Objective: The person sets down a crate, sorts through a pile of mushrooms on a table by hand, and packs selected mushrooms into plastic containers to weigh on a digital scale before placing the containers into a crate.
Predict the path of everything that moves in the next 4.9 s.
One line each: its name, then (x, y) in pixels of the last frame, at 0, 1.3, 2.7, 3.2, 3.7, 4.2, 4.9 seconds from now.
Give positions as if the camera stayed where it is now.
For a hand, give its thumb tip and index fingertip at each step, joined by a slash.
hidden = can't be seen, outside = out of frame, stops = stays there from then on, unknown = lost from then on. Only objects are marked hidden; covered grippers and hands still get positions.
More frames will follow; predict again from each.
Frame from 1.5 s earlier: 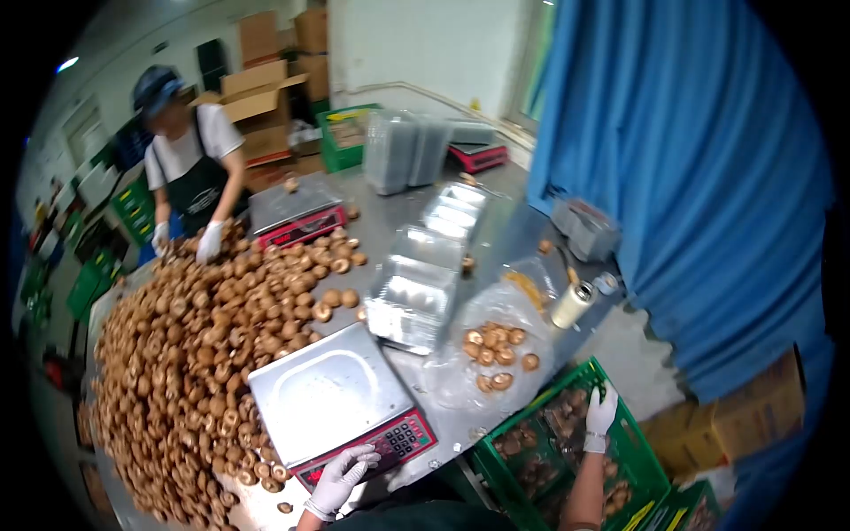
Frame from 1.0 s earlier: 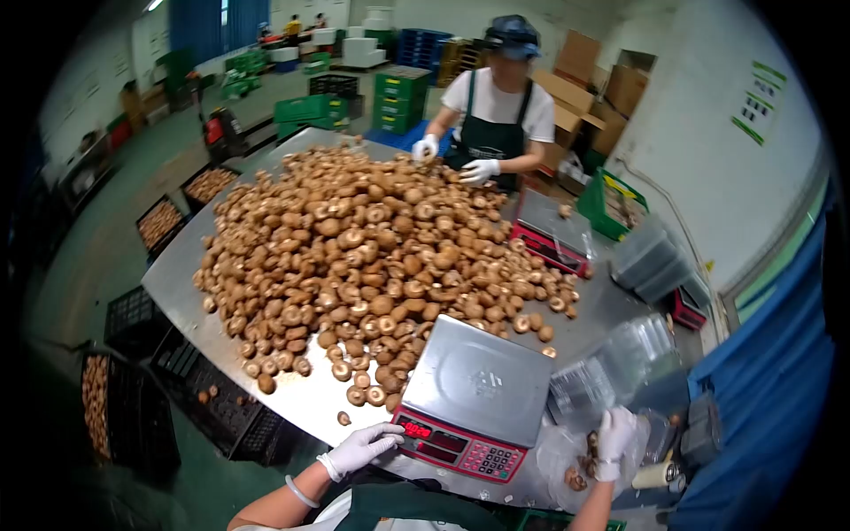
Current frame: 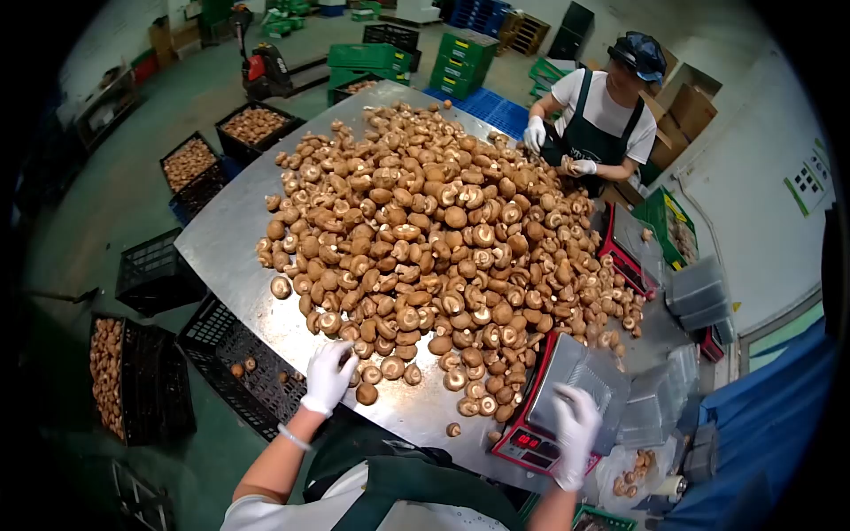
handful of brown mushrooms: hidden (415, 351) (467, 383) (585, 405) stops
left hand: (356, 360)/(351, 347) (350, 337)/(368, 310) (457, 381)/(458, 346) (386, 398)/(393, 388) (333, 336)/(341, 315) (263, 307)/(273, 298) (262, 318)/(273, 312)
right hand: (556, 403)/(560, 390) (423, 344)/(412, 332) (468, 378)/(462, 358) (590, 399)/(599, 385) (366, 350)/(366, 325) (322, 325)/(316, 305) (321, 323)/(308, 303)

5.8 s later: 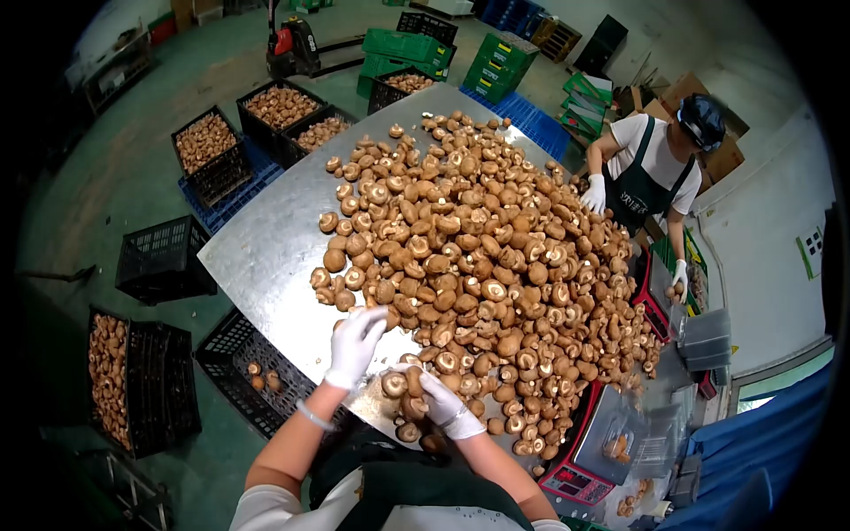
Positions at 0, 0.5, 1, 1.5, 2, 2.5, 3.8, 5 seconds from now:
handful of brown mushrooms: (408, 389) (438, 382) (535, 398) (627, 441) stops
handful of brown mushrooms: hidden hidden hidden hidden hidden (388, 319) (384, 302) (422, 350)
left hand: (383, 327)/(385, 309) (374, 295)/(394, 305) (472, 367)/(479, 358) (461, 387)/(467, 379) (369, 295)/(368, 272) (396, 329)/(399, 324) (364, 290)/(388, 285) (368, 266)/(359, 254)
right hand: (419, 376)/(396, 368) (464, 371)/(433, 351) (533, 408)/(550, 367) (626, 440)/(642, 429) (508, 369)/(516, 347) (397, 346)/(397, 312) (398, 342)/(398, 312) (438, 354)/(412, 354)

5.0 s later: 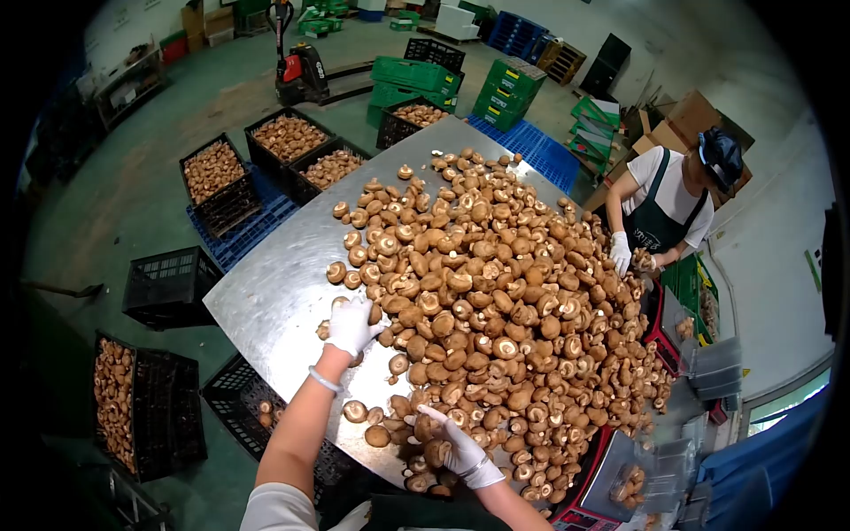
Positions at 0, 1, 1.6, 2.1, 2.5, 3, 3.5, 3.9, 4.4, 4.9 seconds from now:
handful of brown mushrooms: (432, 437) (446, 429) (477, 452) (507, 476) (626, 519) (704, 517) stops
handful of brown mushrooms: hidden (410, 362) (448, 377) (480, 388) (655, 484) (701, 515) stops
left hand: (377, 322)/(368, 309) (400, 371)/(404, 353) (374, 306)/(374, 287) (408, 338)/(440, 350) (573, 435)/(577, 418) (642, 492)/(653, 478) (619, 479)/(620, 471) (601, 500)/(610, 482) (581, 469)/(577, 457) (612, 499)/(617, 486)
right hand: (448, 418)/(421, 414) (447, 422)/(428, 412) (485, 441)/(452, 428) (492, 450)/(468, 440) (578, 488)/(567, 474) (656, 494)/(664, 482) (661, 488)/(673, 474) (641, 506)/(659, 485) (639, 504)/(642, 498) (636, 493)/(648, 483)

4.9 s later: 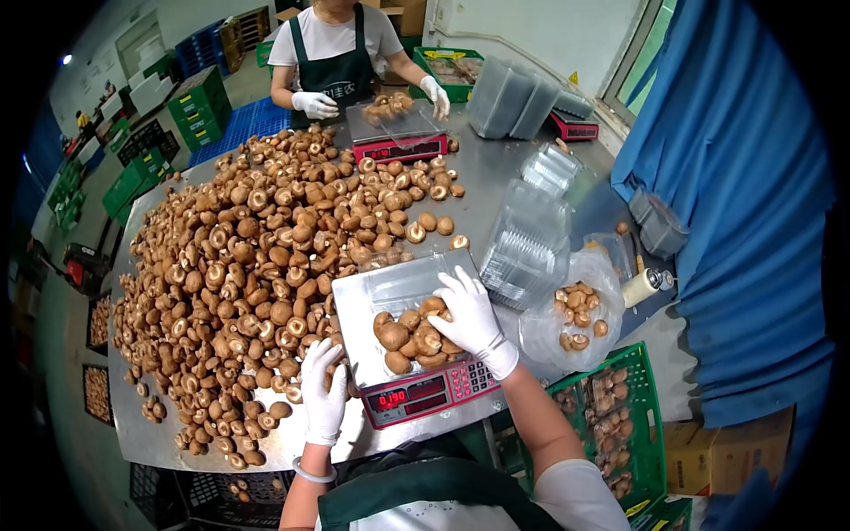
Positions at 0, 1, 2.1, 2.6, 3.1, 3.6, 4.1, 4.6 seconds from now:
clear plastic clamshell container: (414, 328) (413, 331) (631, 423) hidden hidden hidden hidden hidden
clear plastic clamshell container: hidden hidden hidden (519, 268) (509, 272) (506, 274) (396, 315) (407, 322)
brown mushroom with pale stem: hidden (373, 400) (437, 391) (406, 371) (333, 437) (314, 431) (402, 322) (402, 322)
left hand: (344, 369)/(337, 350) (366, 372)/(379, 374) (448, 365)/(459, 369) (385, 358)/(412, 352) (316, 436)/(325, 420) (290, 423)/(306, 408) (369, 370)/(352, 335) (206, 460)/(196, 455)
right hand: (432, 320)/(439, 294) (468, 303)/(465, 285) (657, 436)/(655, 431) (660, 363)/(658, 359) (532, 262)/(538, 264) (557, 240)/(563, 243) (414, 375)/(419, 367) (291, 386)/(287, 375)

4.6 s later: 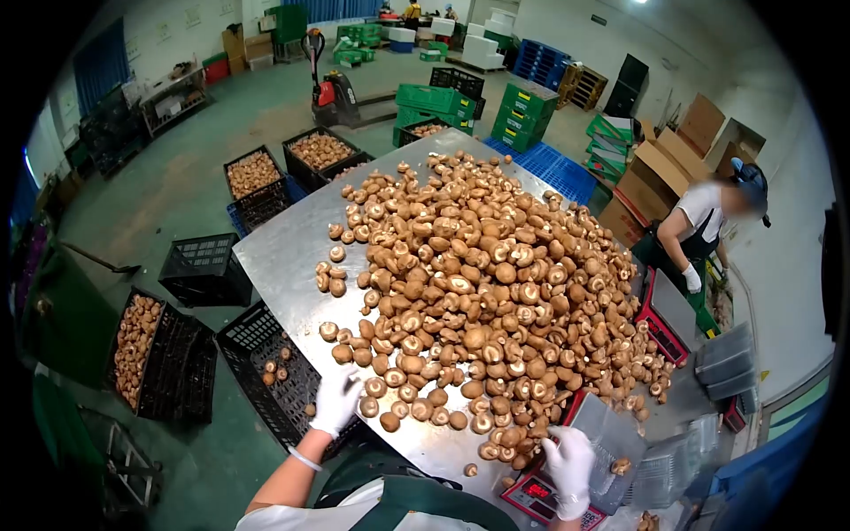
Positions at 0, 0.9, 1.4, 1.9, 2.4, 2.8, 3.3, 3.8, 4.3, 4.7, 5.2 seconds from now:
handful of brown mushrooms: hidden (432, 342) (405, 329) (428, 367) (492, 421) (616, 461) (605, 474) stops
brown mushroom: hidden hidden hidden hidden hidden hidden hidden (342, 352) (335, 347) (305, 340) hidden
handful of brown mushrooms: hidden hidden hidden hidden hidden hidden hidden hidden hidden (376, 336) (409, 361)
left hand: (361, 385)/(355, 371) (350, 325)/(355, 303) (344, 307)/(370, 313) (413, 358)/(417, 359) (487, 415)/(487, 410) (444, 424)/(440, 422) (294, 394)/(267, 355) (342, 364)/(329, 346) (321, 337)/(344, 351) (290, 330)/(315, 343) (332, 348)/(332, 339)
right hand: (547, 441)/(554, 434) (450, 331)/(436, 330) (402, 322)/(406, 306) (416, 374)/(437, 347) (491, 432)/(513, 405) (607, 467)/(628, 448) (564, 439)/(574, 426) (377, 348)/(379, 344) (388, 333)/(389, 325) (370, 338)/(378, 326) (406, 366)/(416, 346)

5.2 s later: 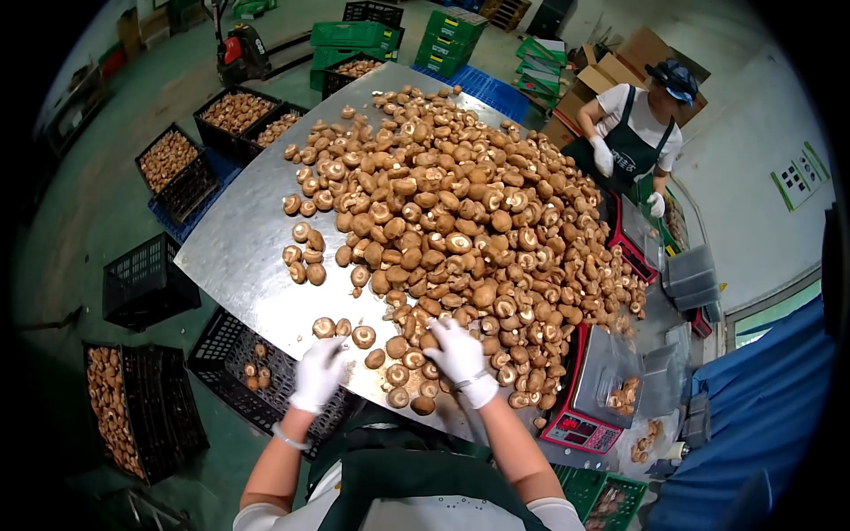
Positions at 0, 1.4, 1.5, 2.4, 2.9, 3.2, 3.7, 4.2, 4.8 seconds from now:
handful of brown mushrooms: (430, 341) (451, 349) (455, 348) (464, 375) (471, 327) (463, 322) (481, 356) (520, 371) (647, 389)
handful of brown mushrooms: hidden hidden hidden hidden (402, 339) (392, 337) (422, 349) (498, 361) (612, 383)
left hand: (344, 353)/(339, 342) (381, 377)/(395, 368) (385, 369)/(400, 367) (414, 358)/(418, 344) (400, 338)/(402, 323) (386, 333)/(391, 316) (410, 340)/(416, 326) (509, 359)/(514, 344) (622, 370)/(622, 371)
right hand: (429, 346)/(434, 323) (448, 356)/(455, 340) (452, 352)/(457, 337) (473, 363)/(462, 355) (468, 333)/(478, 316) (462, 331)/(468, 310) (505, 339)/(467, 327) (538, 364)/(515, 347) (645, 397)/(649, 374)

